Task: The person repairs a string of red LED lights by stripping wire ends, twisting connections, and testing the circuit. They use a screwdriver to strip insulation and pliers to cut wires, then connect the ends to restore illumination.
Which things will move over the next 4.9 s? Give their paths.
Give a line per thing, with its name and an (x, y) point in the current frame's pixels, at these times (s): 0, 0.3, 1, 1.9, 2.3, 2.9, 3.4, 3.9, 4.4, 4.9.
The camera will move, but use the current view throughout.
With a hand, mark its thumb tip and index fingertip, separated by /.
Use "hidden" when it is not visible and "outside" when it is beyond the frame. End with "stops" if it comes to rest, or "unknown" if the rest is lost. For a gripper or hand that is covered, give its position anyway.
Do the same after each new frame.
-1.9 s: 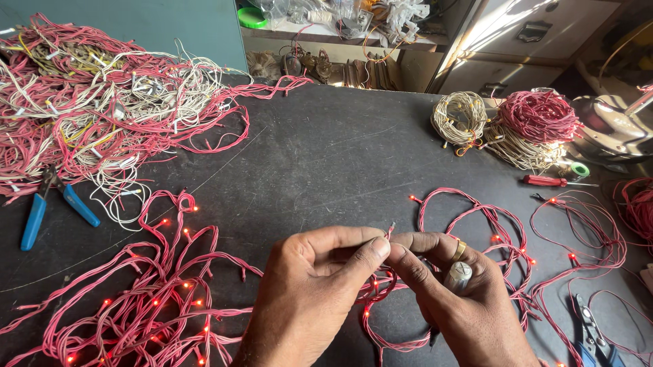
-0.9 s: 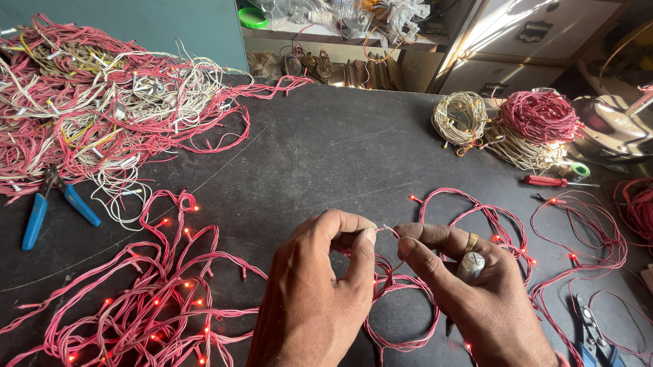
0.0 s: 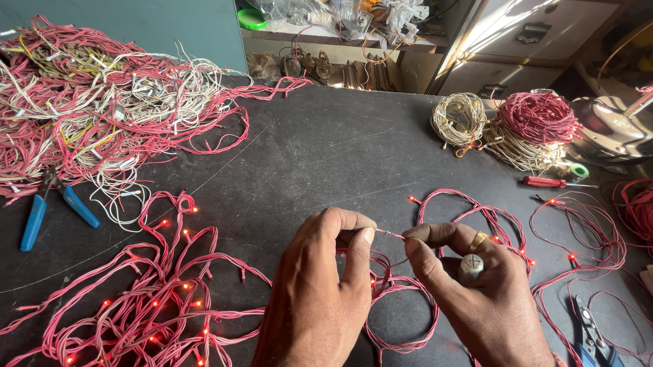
red LED light string: (386, 280) (386, 280) (384, 280) (381, 277) (381, 278) (379, 276) (387, 277) (387, 276) (380, 276) (386, 256)
clear-handled tester screwdriver: (470, 269) (472, 272) (470, 283) (481, 272) (479, 277) (486, 268) (483, 270) (483, 272) (481, 269) (478, 258)
left hand: (368, 232)/(360, 225) (374, 233)/(363, 228) (370, 230)/(362, 223) (372, 229)/(370, 221) (370, 231)/(366, 228) (365, 227)/(362, 220) (388, 234)/(386, 231) (383, 233)/(378, 227) (377, 233)/(365, 224) (373, 233)/(363, 211)
right hand: (415, 251)/(417, 245) (414, 252)/(413, 238) (409, 264)/(414, 242) (413, 268)/(406, 260) (409, 277)/(418, 263) (418, 256)/(420, 247) (414, 259)/(421, 249) (413, 260)/(421, 249) (417, 257)/(425, 247) (420, 239)/(417, 236)

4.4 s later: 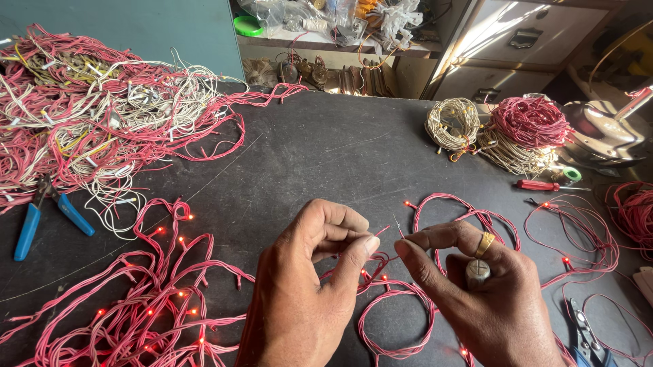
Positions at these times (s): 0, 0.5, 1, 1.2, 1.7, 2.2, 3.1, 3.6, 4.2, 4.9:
red LED light string: (375, 281) (381, 262) (353, 250) (359, 231) (374, 265) (384, 269) (388, 274) (368, 262) stops
clear-handled tester screwdriver: (476, 273) (473, 262) (505, 252) (468, 271) (497, 254) (456, 279) (457, 275) (649, 308) outside outside
dark blue-handled wire stripper: (587, 339) (587, 339) (587, 339) (587, 339) (587, 339) (587, 339) (587, 339) (587, 339) (587, 339) (592, 357)
thin red test wire: (575, 282) (578, 282) (597, 298) (584, 288) (595, 294) (595, 295) (585, 291) (600, 300) (609, 307) (600, 298)
left hand: (371, 239)/(360, 230) (369, 238)/(358, 216) (324, 239)/(310, 209) (346, 215)/(323, 189) (349, 250)/(331, 208) (369, 250)/(348, 221) (382, 241)/(357, 223) (352, 229)/(325, 214) (349, 230)/(320, 216) (349, 229)/(318, 214)
right hand: (413, 262)/(421, 252) (415, 244)/(413, 241) (451, 222)/(445, 226) (416, 250)/(421, 243) (440, 230)/(436, 236) (395, 257)/(400, 259) (398, 255)/(393, 252) (624, 244)/(581, 231) (641, 337)/outside outside

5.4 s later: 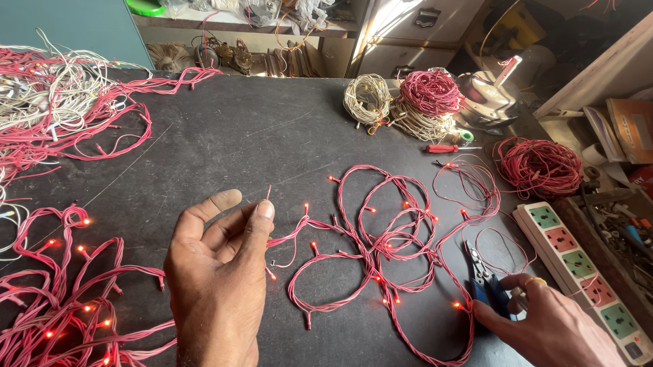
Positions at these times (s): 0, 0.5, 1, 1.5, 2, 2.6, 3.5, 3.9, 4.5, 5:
red LED light string: (292, 234) (294, 235) (299, 247) (308, 245) (317, 248) (325, 259) (330, 264) (330, 265) (324, 259) (329, 262)
clear-handled tester screwdriver: (518, 302) (542, 286) (469, 232) (380, 166) stops
dark blue-handled wire stripper: (486, 279) (515, 266) (347, 139) (341, 123) (383, 233) (353, 235) stops
left hand: (265, 205)/(236, 198) (270, 206)/(240, 196) (281, 210)/(246, 193) (294, 226)/(266, 205) (303, 234)/(276, 204) (320, 233)/(291, 208) (326, 236)/(298, 209) (326, 236)/(297, 209) (316, 229)/(285, 205) (322, 232)/(290, 205)
right hand: (474, 308)/(512, 291) (504, 289)/(534, 278) (358, 154)/(362, 160) (354, 122)/(346, 130) (387, 251)/(382, 212) (365, 266)/(351, 199) (364, 271)/(351, 208) (364, 267)/(355, 215) (361, 270)/(348, 211) (368, 268)/(356, 222)

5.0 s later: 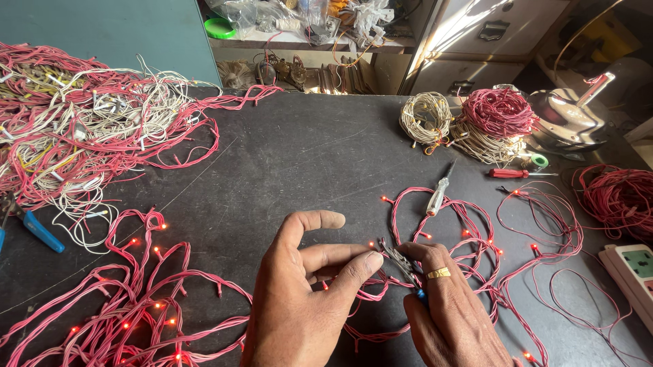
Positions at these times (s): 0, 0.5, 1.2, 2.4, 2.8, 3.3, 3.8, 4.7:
red LED light string: (380, 291) (385, 292) (388, 294) (374, 285) (345, 273) (329, 260) (350, 268) (368, 275)
dark blue-handled wire stripper: (407, 270) (410, 269) (405, 270) (431, 249) (418, 293) (389, 335) outside outside
left hand: (374, 258)/(342, 226) (378, 260)/(370, 259) (380, 263)/(375, 266) (359, 261)/(356, 266) (337, 233)/(332, 231) (310, 224)/(307, 223) (338, 240)/(335, 238) (354, 269)/(346, 268)
right hand: (418, 299)/(408, 248) (413, 298)/(411, 247) (407, 301)/(403, 233) (436, 281)/(431, 246) (415, 302)/(421, 260) (364, 366)/(361, 356) (358, 328)/(339, 296) (389, 277)/(385, 262)

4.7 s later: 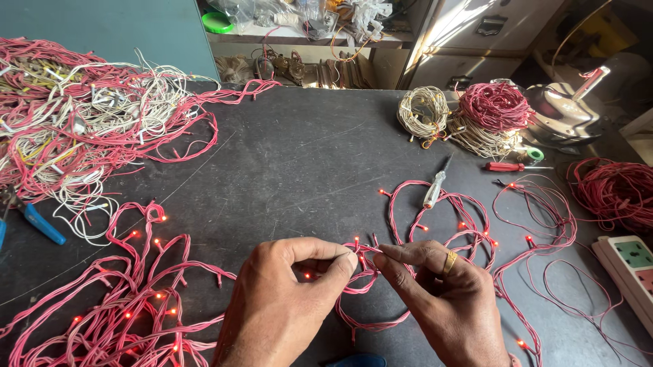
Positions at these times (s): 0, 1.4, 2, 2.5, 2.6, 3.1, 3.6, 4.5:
left hand: (352, 259)/(345, 259) (355, 255)/(352, 260) (356, 256)/(350, 260) (358, 256)/(351, 258) (358, 254)/(351, 258) (366, 250)/(361, 253) (372, 250)/(367, 252) (373, 241)/(366, 248)

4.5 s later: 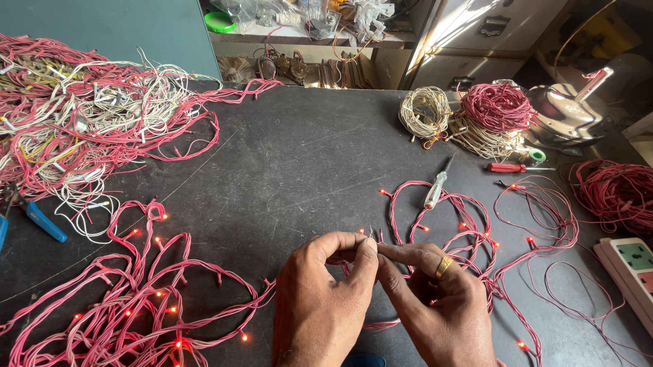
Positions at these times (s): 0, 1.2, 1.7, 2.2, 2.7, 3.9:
red LED light string: (375, 267) (365, 257) (365, 257) (364, 245) (356, 253) (370, 263)
left hand: (373, 241)/(367, 248) (360, 243)/(352, 251) (358, 243)/(350, 249) (357, 237)/(345, 237) (348, 241)/(337, 246) (361, 257)/(349, 255)
right hand: (379, 268)/(377, 250) (370, 265)/(370, 260) (372, 267)/(371, 257) (373, 267)/(370, 256) (632, 250)/(635, 242) (493, 257)/(505, 265)

